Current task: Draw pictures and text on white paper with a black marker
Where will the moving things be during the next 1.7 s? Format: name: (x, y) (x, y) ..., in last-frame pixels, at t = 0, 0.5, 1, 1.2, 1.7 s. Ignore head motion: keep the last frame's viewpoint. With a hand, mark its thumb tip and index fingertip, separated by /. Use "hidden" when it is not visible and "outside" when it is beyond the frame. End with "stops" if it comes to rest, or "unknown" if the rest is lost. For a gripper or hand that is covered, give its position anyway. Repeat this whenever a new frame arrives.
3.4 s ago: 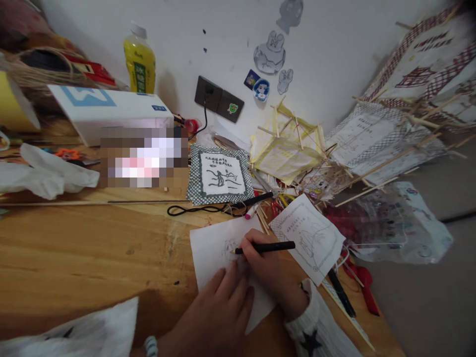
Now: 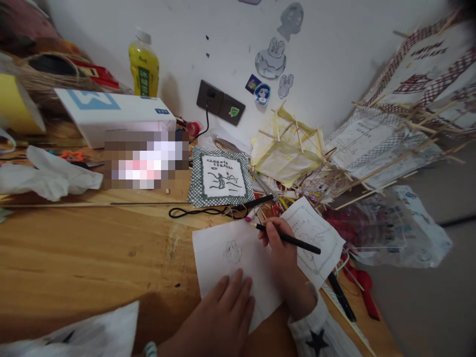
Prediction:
thin black pen: (289, 239) (278, 241) (274, 243) (259, 245) (255, 247)
left hand: (252, 332)/(252, 300) (248, 319)/(251, 300) (240, 312)/(249, 297) (243, 314)/(247, 296) (249, 314)/(248, 297)
right hand: (267, 224)/(262, 229) (263, 228)/(257, 217) (255, 235)/(253, 230) (247, 238)/(241, 243) (242, 239)/(240, 252)

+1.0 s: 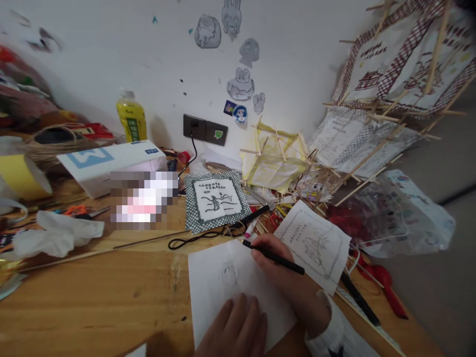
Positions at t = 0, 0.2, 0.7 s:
thin black pen: (274, 257) (259, 262) (255, 265)
right hand: (254, 252)/(251, 247) (246, 257)/(241, 263) (241, 259)/(242, 273)

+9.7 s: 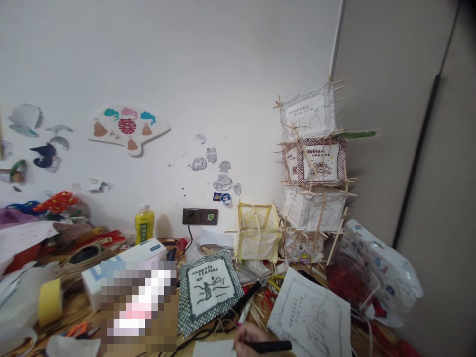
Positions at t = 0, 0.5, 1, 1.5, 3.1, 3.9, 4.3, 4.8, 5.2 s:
white paper sheet: (214, 349) (214, 349) outside outside outside outside outside outside outside
thin black pen: (264, 346) (264, 348) (289, 326) (277, 334) (277, 343) outside stops
thick black marker: (248, 296) (248, 296) (248, 296) (248, 296) (248, 296) (240, 281) (227, 271) (250, 290) (275, 290)
right hand: (235, 347)/(236, 348) (234, 350)/(234, 348) (260, 305)/(260, 319) (256, 317)/(252, 320) (257, 323)/(250, 316) unknown

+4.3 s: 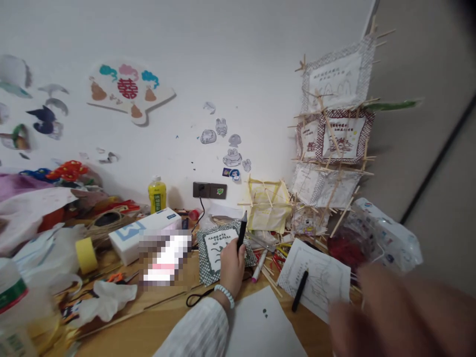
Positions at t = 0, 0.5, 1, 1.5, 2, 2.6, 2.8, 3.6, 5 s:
white paper sheet: (262, 329) (262, 329) (261, 355) (258, 322) (265, 297) (259, 332) (255, 334) (255, 351) (254, 338)
thick black marker: (241, 237) (262, 252) (285, 252) (293, 260) (295, 256) (278, 269) (269, 276) (271, 277) (273, 286)
left hand: (246, 245)/(244, 242) (263, 262)/(261, 252) (257, 301)/(254, 281) (245, 284)/(237, 284) (223, 250)/(234, 260) (242, 285)/(241, 285) (233, 299)/(232, 300) (233, 303)/(227, 296) outside

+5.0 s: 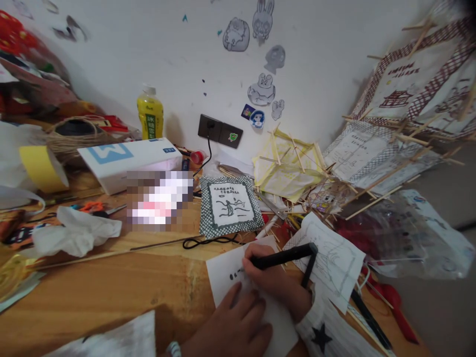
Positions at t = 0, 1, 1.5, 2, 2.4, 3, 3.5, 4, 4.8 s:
white paper sheet: (251, 300) (251, 300) (251, 300) (251, 300) (251, 300) (251, 300) (251, 300) (252, 296) (235, 297)
thick black marker: (282, 257) (281, 250) (280, 251) (284, 253) (280, 251) (286, 251) (287, 252) (303, 256) (276, 268)
left hand: (266, 343)/(267, 330) (266, 342)/(267, 330) (266, 341)/(266, 329) (267, 344)/(268, 331) (269, 350)/(269, 331) (258, 343)/(267, 315) (255, 338)/(266, 316) (264, 341)/(259, 330) (260, 343)/(255, 326)
right hand: (244, 261)/(249, 270) (248, 257)/(253, 264) (248, 259)/(253, 266) (248, 257)/(253, 265) (249, 259)/(253, 265) (252, 254)/(256, 262) (252, 256)/(257, 264) (260, 246)/(260, 249) (237, 282)/(240, 285)

